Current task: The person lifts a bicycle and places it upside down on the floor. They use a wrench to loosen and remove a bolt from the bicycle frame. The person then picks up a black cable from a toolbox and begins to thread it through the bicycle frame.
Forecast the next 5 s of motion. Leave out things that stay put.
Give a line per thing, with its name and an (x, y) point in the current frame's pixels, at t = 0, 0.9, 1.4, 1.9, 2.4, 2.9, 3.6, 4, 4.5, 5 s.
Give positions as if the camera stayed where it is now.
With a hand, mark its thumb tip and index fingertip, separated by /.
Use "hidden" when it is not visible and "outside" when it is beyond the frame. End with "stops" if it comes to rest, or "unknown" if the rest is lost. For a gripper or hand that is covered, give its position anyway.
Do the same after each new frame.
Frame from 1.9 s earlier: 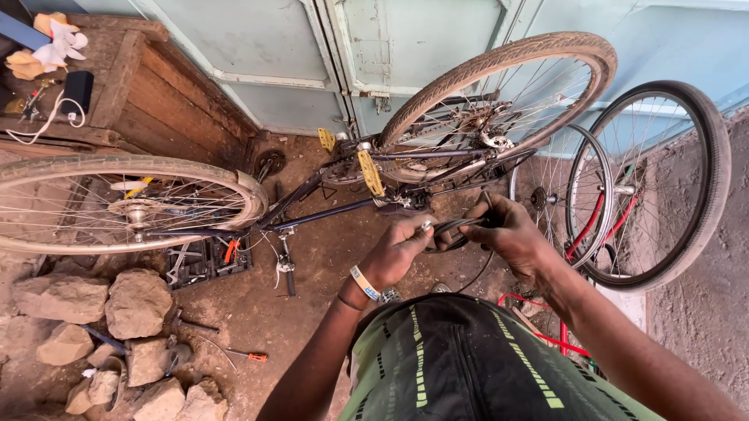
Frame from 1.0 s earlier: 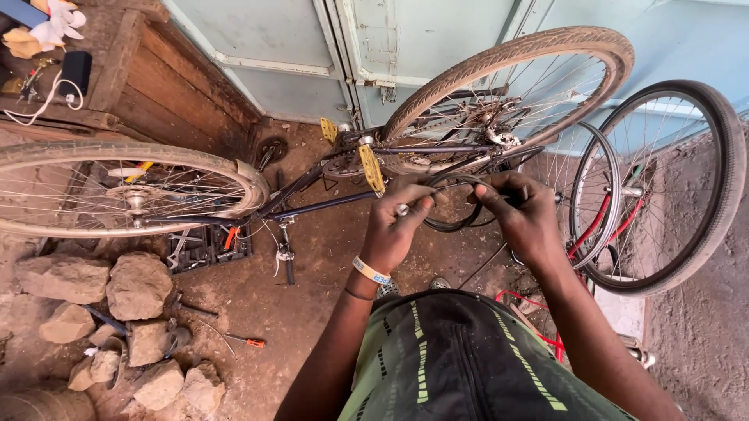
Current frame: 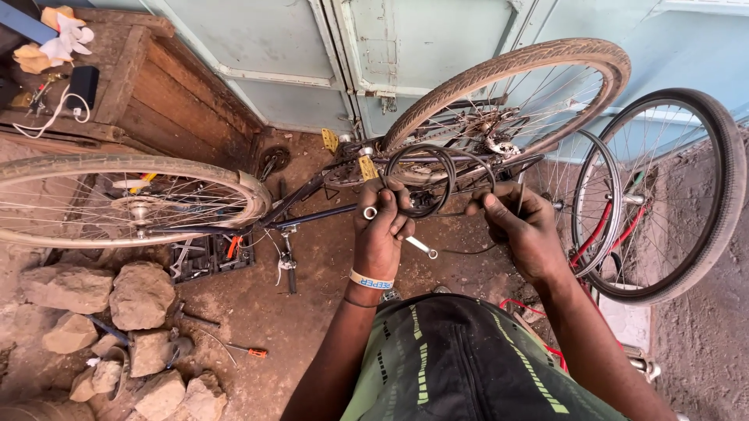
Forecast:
silver wrench: (404, 235) (384, 229) (423, 239) (377, 253) (383, 257) (369, 257) (340, 253) (340, 259) (325, 251) (383, 245)
coiled black cable: (421, 180) (448, 187) (432, 195) (451, 204) (463, 267) (432, 254) (453, 196) (434, 215) (426, 226) (444, 242)
short black cable housing: (470, 250) hidden hidden hidden hidden hidden hidden hidden (452, 268) (448, 265)
left hand: (387, 187)/(396, 185) (420, 203)/(419, 186) (469, 232)/(447, 226) (434, 233)/(432, 230) (431, 248)/(437, 245) (398, 245)/(411, 245) (349, 202)/(367, 211) (327, 200)/(346, 207) (342, 221)/(348, 210) (418, 228)/(425, 223)
right hand: (486, 196)/(478, 195) (466, 204)/(483, 187) (437, 214)/(442, 207) (464, 211)/(472, 211) (447, 247)/(455, 281) (451, 257)/(447, 258) (496, 186)/(489, 187) (449, 215)/(446, 214) (446, 206)/(441, 217) (457, 214)/(441, 216)

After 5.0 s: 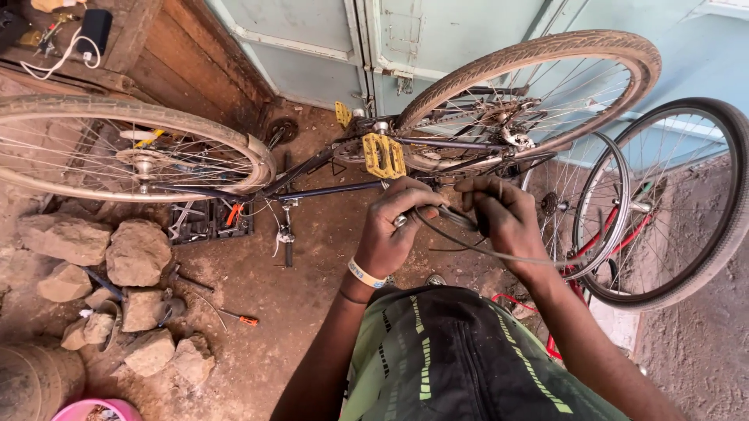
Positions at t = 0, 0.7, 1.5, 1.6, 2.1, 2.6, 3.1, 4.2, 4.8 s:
silver wrench: (398, 219) (414, 202) (377, 237) (371, 233) (287, 213) (245, 297) (203, 296) hidden hidden
coiled black cable: (459, 222) (459, 218) (444, 207) (436, 203) (231, 163) (260, 268) (205, 258) hidden hidden
short black cable housing: (459, 247) (463, 262) (468, 280) (467, 282) (452, 228) (396, 266) (223, 276) (122, 276) (74, 256)
left hand: (436, 205)/(444, 200) (457, 215)/(448, 213) (419, 211)/(423, 213) (415, 214)/(418, 213) (302, 192)/(307, 206) (260, 280)/(262, 283) (199, 250)/(205, 253) (131, 254)/(143, 252) (66, 249)/(80, 261)
right hand: (474, 197)/(458, 197) (462, 181)/(460, 203) (445, 222)/(456, 235) (438, 224)/(454, 243) (454, 171)/(449, 183) (419, 195)/(416, 211) (210, 220)/(204, 230) (97, 234)/(93, 243) (86, 224)/(82, 230)

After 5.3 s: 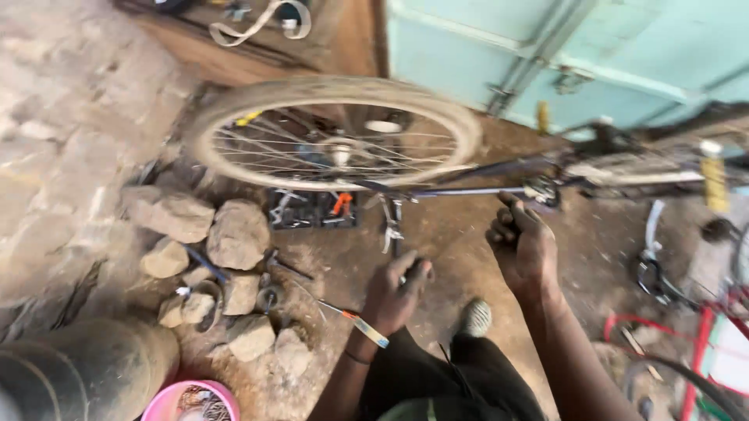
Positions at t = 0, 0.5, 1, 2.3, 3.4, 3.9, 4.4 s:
silver wrench: hidden (691, 334) outside outside outside outside outside
short black cable housing: (439, 253) (747, 313) outside outside outside outside outside
left hand: (427, 262)/(428, 277) (740, 319)/outside outside outside outside outside outside
right hand: (516, 203)/(499, 195) outside outside outside outside outside outside

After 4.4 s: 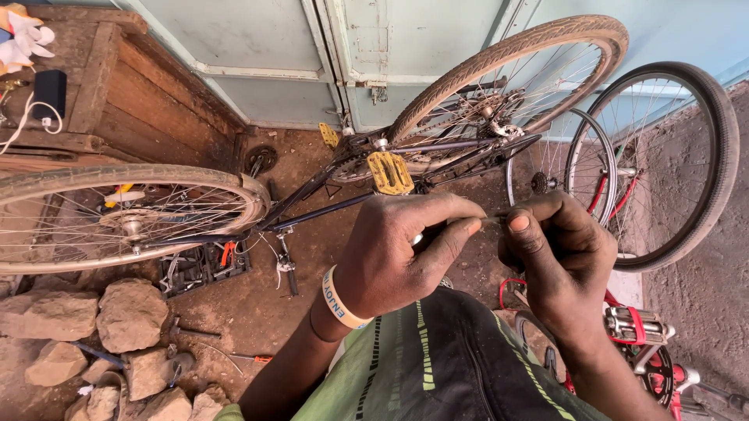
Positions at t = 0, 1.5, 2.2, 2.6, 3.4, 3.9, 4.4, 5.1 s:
silver wrench: (417, 240) (434, 254) (424, 260) (410, 253) (420, 242) (441, 220) (452, 217) (464, 212)
short black cable housing: (482, 220) (506, 224) (499, 238) (488, 242) (484, 223) (501, 210) (523, 208) (560, 255)
left hand: (479, 226)/(483, 228) (491, 236)/(509, 215) (491, 243)/(507, 232) (477, 240)/(489, 236) (476, 225)/(481, 226) (485, 212)/(498, 208) (515, 214)/(520, 210) (537, 251)/(546, 256)
right hand: (517, 218)/(517, 238) (546, 223)/(543, 235) (538, 229)/(531, 244) (517, 231)/(521, 248) (507, 217)/(507, 235) (519, 217)/(513, 216) (538, 218)/(532, 209) (561, 253)/(565, 274)

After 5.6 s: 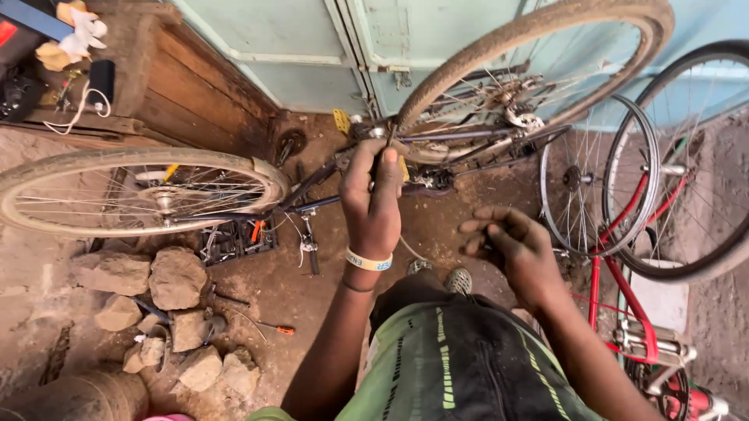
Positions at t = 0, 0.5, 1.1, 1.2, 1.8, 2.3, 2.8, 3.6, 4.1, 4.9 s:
silver wrench: (384, 209) (355, 208) (323, 233) (333, 236) (397, 234) (420, 236) (424, 226) (451, 253) (445, 244) (428, 218)
short black cable housing: (400, 234) (384, 236) (385, 220) (395, 223) (475, 220) (444, 227) (466, 204) (466, 209) (477, 203) (478, 187)
left hand: (388, 153)/(403, 156) (321, 169)/(330, 167) (329, 201)/(324, 204) (342, 202)/(335, 204) (472, 217)/(479, 194) (442, 219)/(444, 235) (462, 197)/(459, 208) (448, 198)/(456, 219) (458, 195)/(462, 215) (461, 188)/(467, 192)
right hand: (490, 226)/(477, 211) (429, 241)/(416, 249) (455, 224)/(439, 237) (467, 226)/(452, 239) (477, 223)/(466, 230) (505, 211)/(492, 203) (506, 206)/(498, 200) (521, 220)/(523, 205) (513, 213)/(506, 198) (529, 187)/(510, 177)

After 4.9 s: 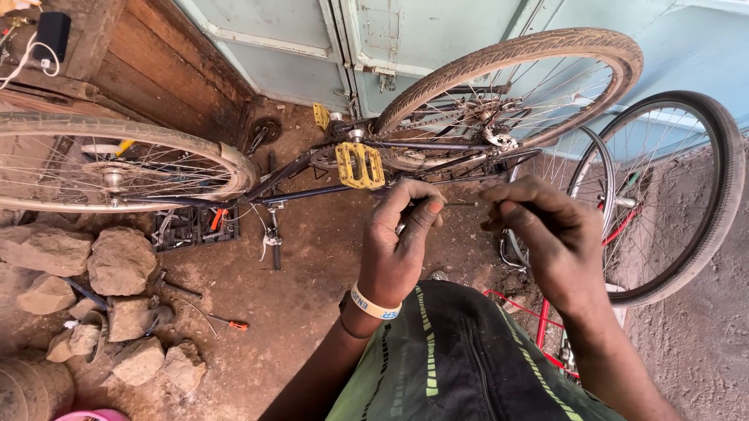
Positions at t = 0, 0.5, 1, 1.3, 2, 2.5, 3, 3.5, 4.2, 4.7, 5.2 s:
silver wrench: (401, 229) (409, 235) (408, 237) (407, 239) hidden hidden hidden hidden hidden hidden (462, 227)
short black cable housing: (454, 203) (460, 211) (460, 215) (420, 218) (391, 233) (397, 227) (409, 215) (393, 206) (412, 190) (425, 172) (474, 181)
left hand: (437, 202)/(442, 207) (457, 209)/(458, 211) (457, 210)/(457, 216) (454, 212)/(453, 215) (456, 227)/(457, 233) (446, 229)/(454, 234) (403, 235)/(408, 213) (376, 235)/(374, 236) (424, 218)/(420, 228) (449, 177)/(455, 187) (455, 169)/(468, 176)
right hand: (503, 208)/(486, 197) (500, 218)/(499, 201) (492, 220)/(490, 210) (486, 225)/(493, 216) (476, 230)/(477, 233) (471, 233)/(470, 241) (448, 204)/(447, 233) (425, 145)/(417, 167) (453, 183)/(457, 197) (657, 181)/(649, 194) (588, 159)/(585, 164)

